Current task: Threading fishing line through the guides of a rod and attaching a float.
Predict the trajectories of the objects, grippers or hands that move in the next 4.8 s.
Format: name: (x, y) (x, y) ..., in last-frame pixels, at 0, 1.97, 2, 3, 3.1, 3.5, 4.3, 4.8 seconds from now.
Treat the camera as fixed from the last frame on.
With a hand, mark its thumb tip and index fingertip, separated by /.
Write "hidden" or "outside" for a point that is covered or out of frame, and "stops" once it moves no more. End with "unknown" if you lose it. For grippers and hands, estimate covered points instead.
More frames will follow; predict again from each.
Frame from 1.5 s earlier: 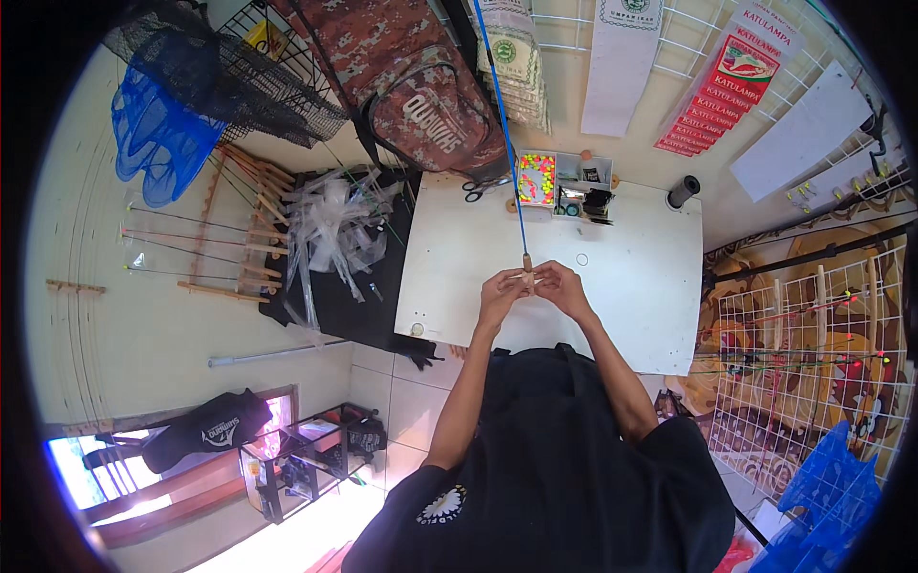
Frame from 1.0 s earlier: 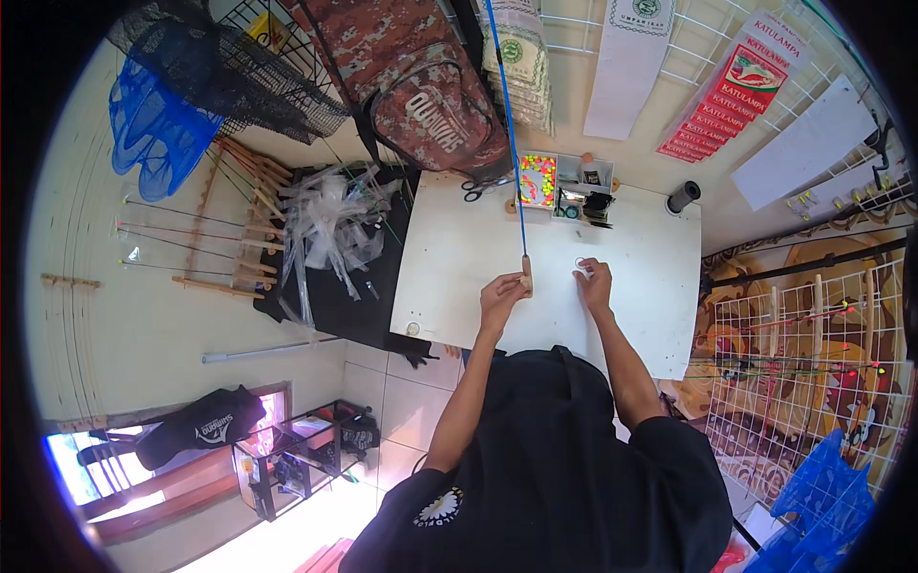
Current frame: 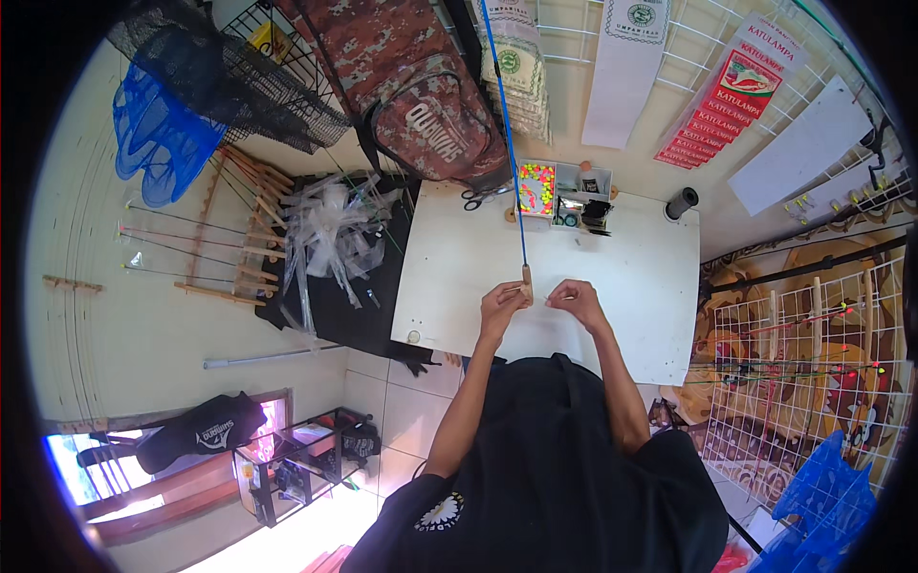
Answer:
right hand: (548, 301)/(552, 296) (526, 311)/(533, 275) (525, 311)/(533, 273) (524, 303)/(527, 276) (524, 303)/(527, 275) (522, 305)/(526, 267) (527, 306)/(529, 272) (527, 305)/(533, 283)

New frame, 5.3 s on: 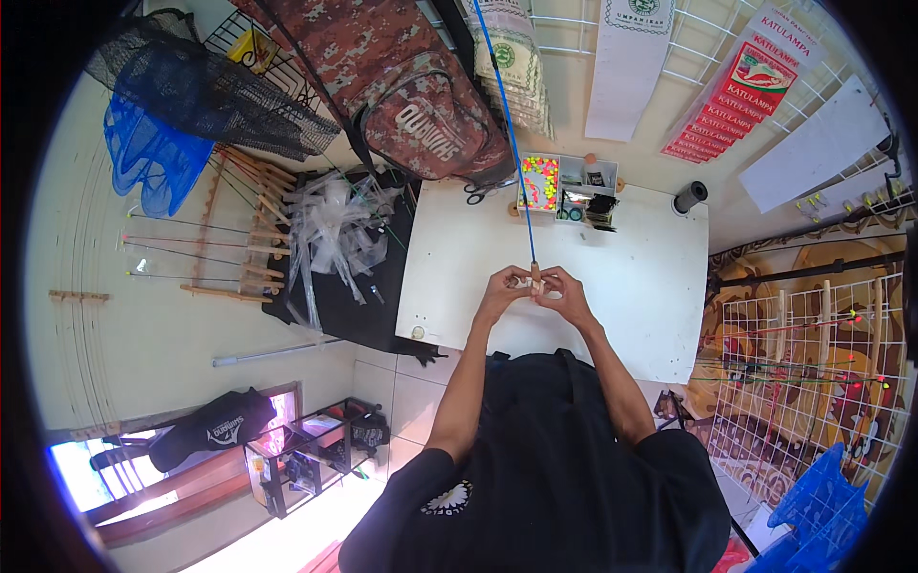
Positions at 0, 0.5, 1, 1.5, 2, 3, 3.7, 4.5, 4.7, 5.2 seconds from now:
blue fishing rod with wooden handle: (515, 148) (521, 150) (529, 150) (533, 154) (531, 157) (533, 160) (521, 173) (534, 191) (554, 202) (661, 303)
left hand: (535, 291)/(530, 278) (537, 290)/(529, 291) (535, 287)/(531, 289) (533, 286)/(531, 292) (532, 284)/(528, 291) (529, 300)/(519, 284) (516, 308)/(514, 299) (504, 330)/(506, 306) (508, 345)/(516, 331) (533, 403)/(542, 395)
right hand: (533, 299)/(539, 277) (535, 297)/(545, 276) (535, 294)/(541, 273) (534, 295)/(542, 272) (534, 295)/(542, 273) (528, 300)/(542, 275) (525, 310)/(523, 295) (504, 361)/(498, 357) (500, 371)/(499, 375) (596, 403)/(607, 375)

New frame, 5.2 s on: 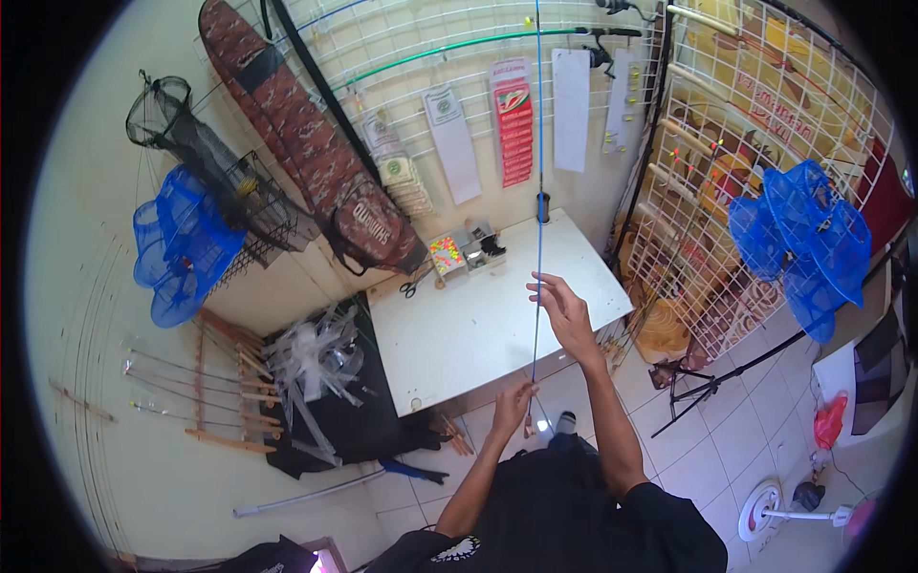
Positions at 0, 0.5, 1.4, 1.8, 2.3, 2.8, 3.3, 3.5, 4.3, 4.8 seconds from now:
blue fishing rod with wooden handle: (541, 236) (612, 258) (648, 269) (661, 273) (667, 288) (666, 298) (663, 298) (661, 299) (659, 299) (670, 293)
left hand: (531, 388)/(534, 381) (574, 387)/(569, 361) (681, 268)/(679, 261) (684, 265)/(682, 262) (670, 277)/(666, 256) (653, 277)/(647, 257) (648, 274)/(639, 258) (643, 278)/(632, 261) (629, 287)/(618, 275) (580, 300)/(585, 307)
right hand: (542, 293)/(537, 280) (608, 307)/(603, 299) (650, 343)/(649, 333) (663, 314)/(658, 311) (666, 301)/(664, 299) (667, 300)/(665, 298) (665, 304)/(661, 300) (663, 305)/(659, 300) (656, 302)/(667, 291) (630, 321)/(629, 317)

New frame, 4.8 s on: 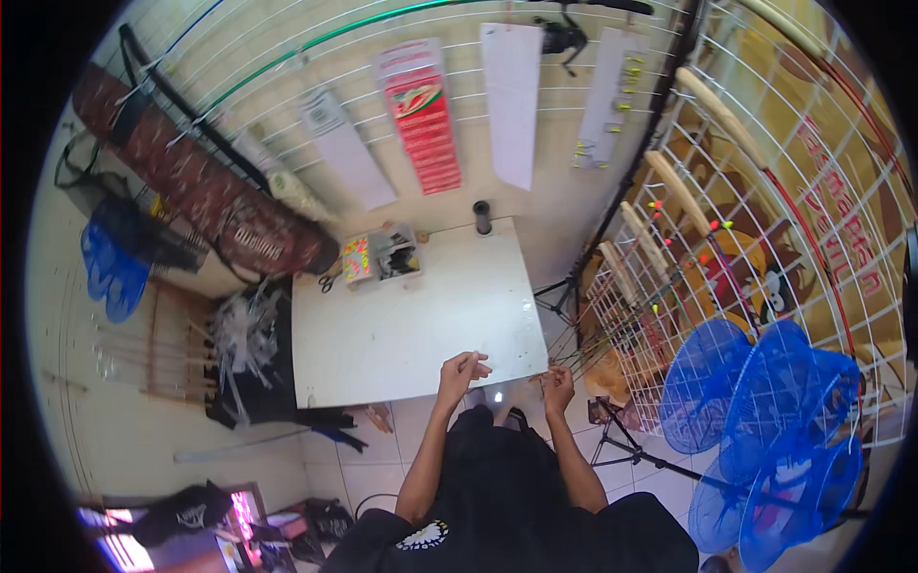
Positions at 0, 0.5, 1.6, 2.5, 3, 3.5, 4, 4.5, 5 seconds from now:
green fishing rod with wooden handle: hidden hidden (276, 309) (268, 343) (277, 367) (281, 387) (266, 395) (241, 404) (279, 346)
left hand: (476, 354)/(485, 359) (407, 359)/(415, 353) (284, 307)/(276, 301) (268, 342)/(276, 341) (289, 374)/(291, 369) (300, 396)/(303, 394) (288, 409)/(290, 405) (261, 419)/(262, 411) (261, 392)/(268, 376)
right hand: (552, 373)/(553, 367) (516, 357)/(507, 354) (413, 390)/(420, 381) (416, 384)/(420, 380) (413, 384)/(416, 379) (414, 384)/(416, 381) (409, 395)/(412, 392) (389, 435)/(388, 427) (369, 441)/(367, 429)

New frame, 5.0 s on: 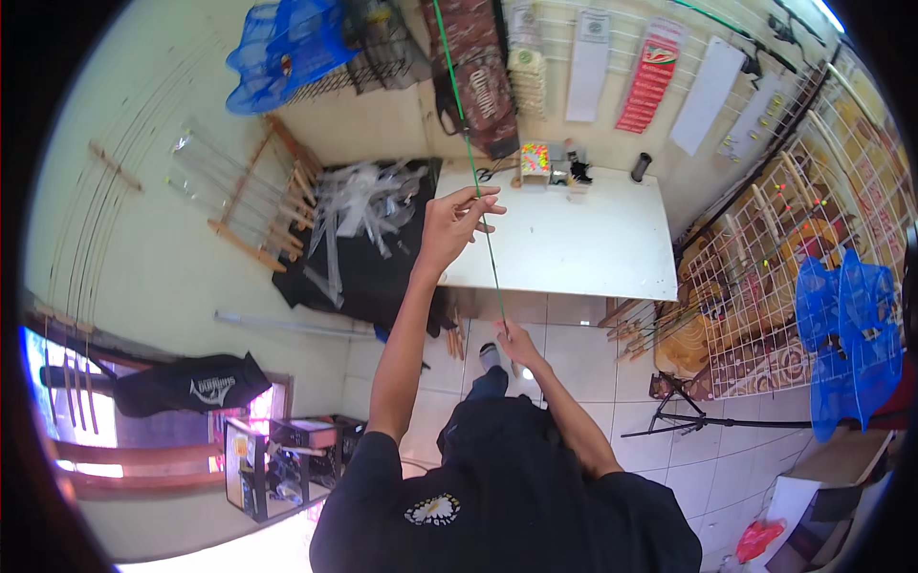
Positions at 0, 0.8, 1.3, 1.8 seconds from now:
green fishing rod with wooden handle: (476, 186) (629, 183) (615, 127) (602, 108)
left hand: (492, 199)/(496, 191) (583, 287)/(584, 261) (586, 231)/(590, 224) (579, 200)/(583, 193)
right hand: (496, 332)/(496, 320) (597, 247)/(588, 236) (595, 181)/(590, 171) (585, 150)/(581, 143)

